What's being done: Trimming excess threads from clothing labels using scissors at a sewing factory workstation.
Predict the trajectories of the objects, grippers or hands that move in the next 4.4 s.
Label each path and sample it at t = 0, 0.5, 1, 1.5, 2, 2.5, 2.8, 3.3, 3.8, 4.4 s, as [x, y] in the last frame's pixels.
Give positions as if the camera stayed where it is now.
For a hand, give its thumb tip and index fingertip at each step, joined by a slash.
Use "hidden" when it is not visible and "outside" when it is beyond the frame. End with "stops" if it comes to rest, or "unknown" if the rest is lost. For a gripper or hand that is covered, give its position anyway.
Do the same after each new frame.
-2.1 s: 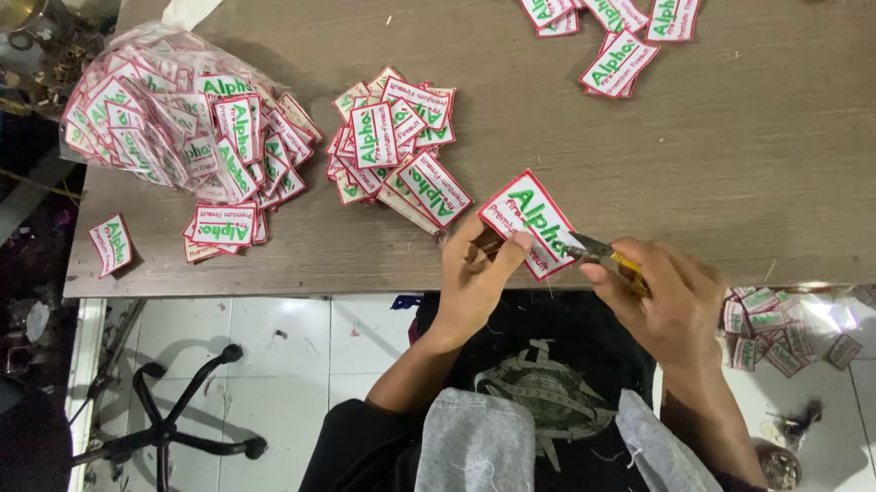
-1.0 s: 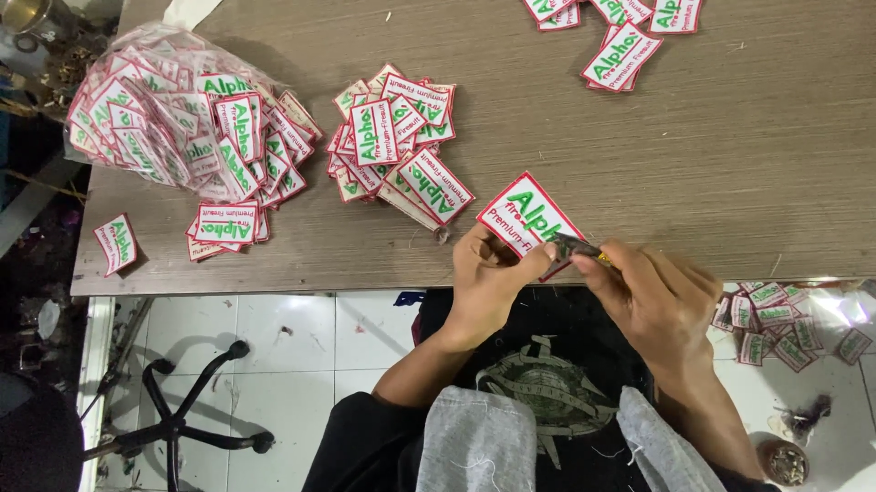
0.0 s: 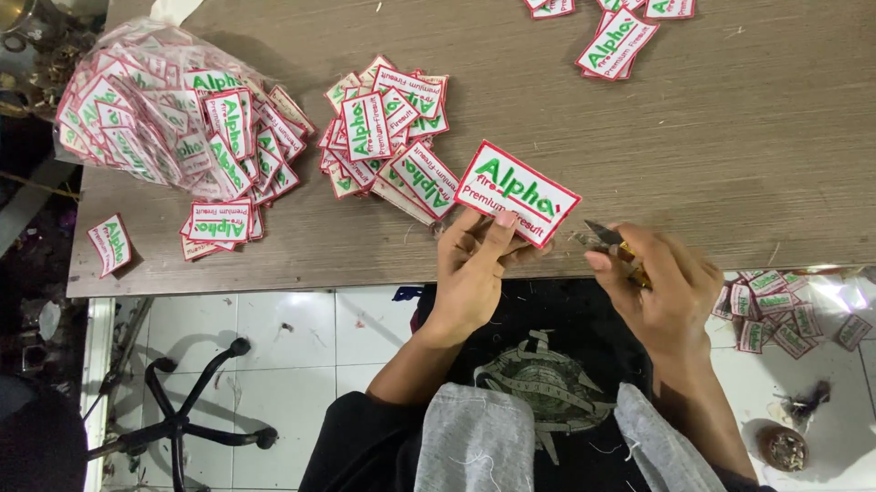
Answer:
white Alpha label with red border: [517, 194] [521, 211] [529, 206] [532, 207] [527, 196] [523, 201] [518, 207] [520, 214] [526, 218] [514, 215]
yellow-handled thread snips: [619, 249] [604, 251] [597, 266] [600, 277] [608, 322] [612, 253] [617, 252] [615, 250] [605, 254] [608, 258]
left hand: [508, 216]/[517, 211] [515, 232]/[526, 220] [519, 229]/[532, 234] [520, 227]/[526, 251] [521, 217]/[525, 225] [518, 224]/[526, 222] [535, 231]/[533, 236] [537, 235]/[534, 241] [548, 246]/[539, 237] [532, 240]/[524, 227]
right hand: [593, 257]/[618, 237] [579, 252]/[605, 244] [569, 267]/[598, 259] [573, 276]/[603, 277] [562, 331]/[573, 305] [583, 248]/[619, 248] [587, 250]/[625, 250] [583, 245]/[619, 251] [573, 253]/[609, 256] [589, 251]/[610, 264]

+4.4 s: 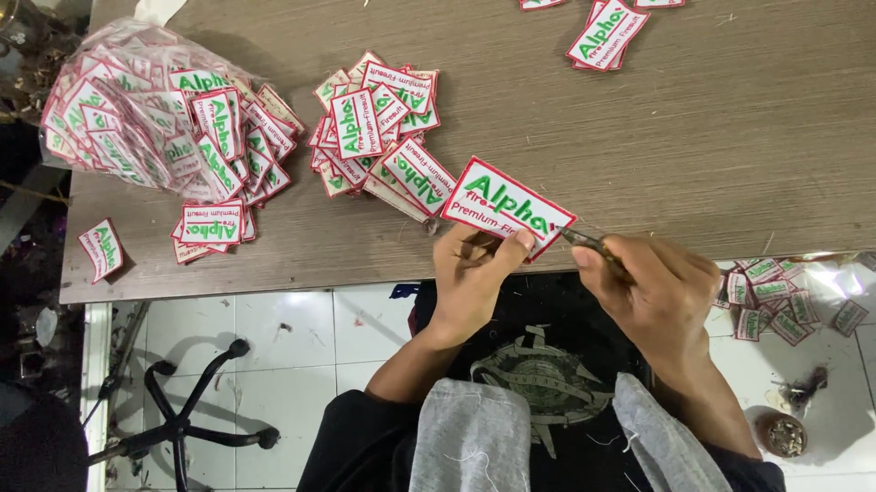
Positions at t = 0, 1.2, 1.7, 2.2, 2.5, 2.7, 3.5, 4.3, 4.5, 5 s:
white Alpha label with red border: [506, 209] [513, 215] [521, 207] [510, 195] [544, 223] [559, 216] [533, 233] [531, 223] [509, 212] [517, 213]
yellow-handled thread snips: [602, 250] [616, 262] [597, 250] [675, 247] [653, 236] [660, 245] [665, 243] [603, 248] [600, 268] [609, 245]
left hand: [526, 234]/[517, 221] [532, 229]/[505, 260] [546, 237]/[537, 221] [531, 221]/[529, 214] [549, 241]/[548, 241] [503, 202]/[512, 209] [514, 214]/[515, 212] [515, 203]/[519, 208] [493, 194]/[496, 197] [504, 217]/[456, 159]
right hand: [582, 244]/[604, 256] [589, 273]/[606, 266] [574, 253]/[607, 253] [598, 234]/[641, 255] [587, 240]/[635, 247] [586, 236]/[632, 253] [606, 225]/[608, 234] [545, 249]/[561, 254] [555, 272]/[564, 286] [568, 226]/[565, 229]

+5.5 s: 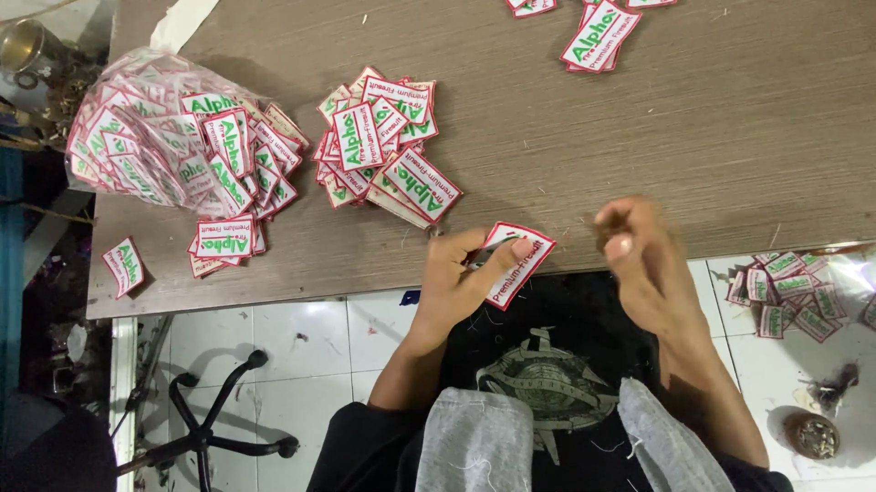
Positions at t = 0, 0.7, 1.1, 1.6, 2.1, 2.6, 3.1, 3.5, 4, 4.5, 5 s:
white Alpha label with red border: [509, 264] [520, 267] [516, 267] [525, 290] [546, 233] [534, 221] [531, 227] [543, 227] [557, 216] [573, 214] [569, 218]
yellow-handled thread snips: [603, 244] [599, 242] [599, 236] [602, 263] [642, 224] [589, 248] [597, 249] [621, 237] [634, 230] [667, 222] [649, 212]
left hand: [526, 247]/[507, 277] [541, 248]/[525, 275] [544, 249]/[522, 281] [490, 202]/[497, 198] [539, 268]/[536, 259] [519, 244]/[510, 269] [517, 249]/[509, 277] [533, 255]/[531, 237] [550, 261]/[548, 237] [478, 209]/[477, 209] [511, 225]/[517, 208]
right hand: [619, 228]/[598, 225] [585, 224]/[593, 264] [583, 237]/[583, 262] [563, 255]/[568, 276] [603, 211]/[600, 221] [563, 247]/[596, 236] [576, 265]/[595, 240] [583, 226]/[593, 242] [600, 214]/[609, 234] [621, 211]/[612, 219] [647, 231]/[657, 221]

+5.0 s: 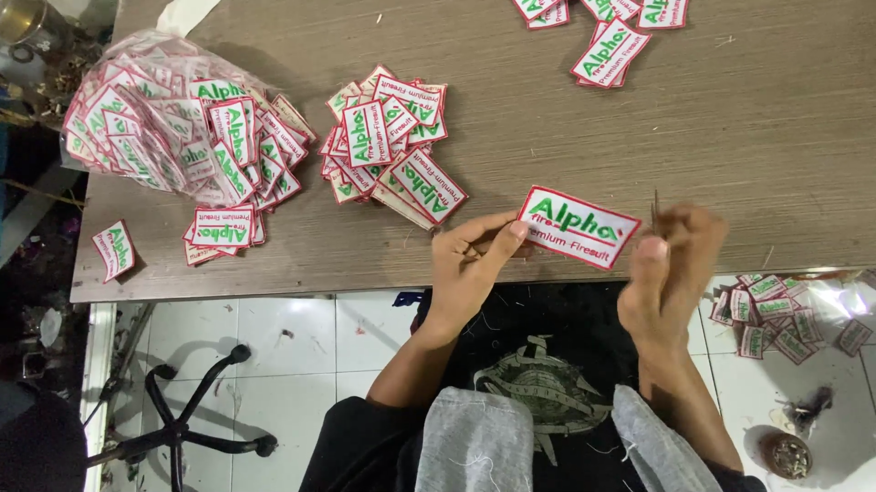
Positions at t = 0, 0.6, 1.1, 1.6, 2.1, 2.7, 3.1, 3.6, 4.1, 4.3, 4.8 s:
white Alpha label with red border: [578, 227] [579, 235] [573, 243] [574, 246] [565, 250] [548, 253] [546, 252] [548, 257] [545, 260] [543, 257] [538, 251]
yellow-handled thread snips: [657, 225] [590, 249] [596, 260] [582, 260] [628, 259] [594, 256] [588, 251] [591, 260] [591, 264] [592, 261] [594, 258]
left hand: [520, 230]/[526, 214] [530, 229]/[540, 218] [524, 233]/[533, 224] [525, 237]/[531, 229] [485, 198]/[519, 189] [532, 247]/[541, 240] [530, 247]/[540, 243] [531, 250]/[545, 247] [524, 250]/[537, 250] [522, 246]/[527, 266] [516, 243]/[529, 244]
right hand: [655, 244]/[663, 235] [569, 249]/[597, 234] [573, 258]/[598, 244] [569, 256]/[593, 248] [593, 246]/[599, 258] [570, 269]/[597, 241] [564, 257]/[591, 241] [568, 264]/[595, 255] [567, 265]/[600, 259] [572, 263]/[601, 253] [565, 262]/[606, 253]

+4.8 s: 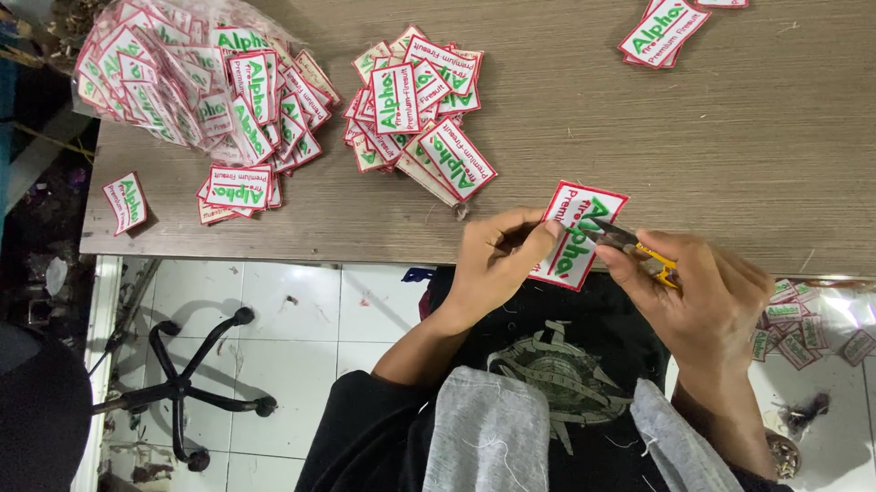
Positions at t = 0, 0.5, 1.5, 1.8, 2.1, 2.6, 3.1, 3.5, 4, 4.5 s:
white Alpha label with red border: [576, 235] [574, 243] [576, 241] [579, 242] [594, 242] [601, 229] [602, 237] [609, 228] stops
yellow-handled thread snips: [635, 247] [626, 250] [626, 252] [625, 252] [668, 249] [685, 249] [653, 253] [647, 250] stops
left hand: [554, 225]/[566, 227] [558, 229]/[565, 247] [556, 226]/[572, 236] [564, 225]/[581, 233] [587, 227]/[598, 234] [578, 238]/[581, 208] [581, 248]/[585, 205] [583, 238]/[574, 192] [588, 236]/[581, 197] [583, 244]/[580, 203]
right hand: [603, 250]/[648, 243] [596, 264]/[644, 243] [600, 257]/[641, 252] [600, 265]/[640, 259] [627, 265]/[666, 231] [690, 274]/[674, 236] [625, 255]/[660, 251] [613, 249]/[659, 247] [616, 244]/[652, 230] [612, 254]/[658, 247]

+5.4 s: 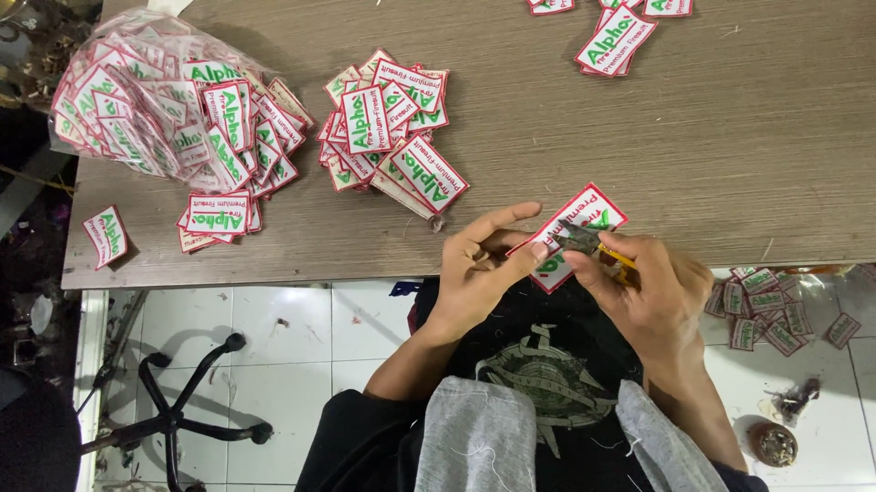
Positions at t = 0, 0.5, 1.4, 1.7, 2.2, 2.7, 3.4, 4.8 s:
white Alpha label with red border: [568, 236] [563, 236] [572, 241] [573, 237] [590, 228] [583, 223] [583, 223] [567, 215]
yellow-handled thread snips: [600, 249] [592, 251] [652, 249] [648, 253] [672, 242] [661, 240] [661, 239] [581, 245]
left hand: [543, 250]/[538, 207] [537, 245]/[527, 204] [487, 187]/[499, 171] [547, 228]/[544, 216] [508, 227]/[527, 216] [474, 201]/[490, 175] [521, 232]/[545, 236] [530, 241]/[537, 232]
right hand: [571, 259]/[610, 242] [569, 262]/[602, 247] [607, 236]/[619, 248] [598, 238]/[616, 249] [629, 230]/[634, 252] [619, 229]/[633, 263] [621, 229]/[620, 235] [558, 250]/[586, 239]

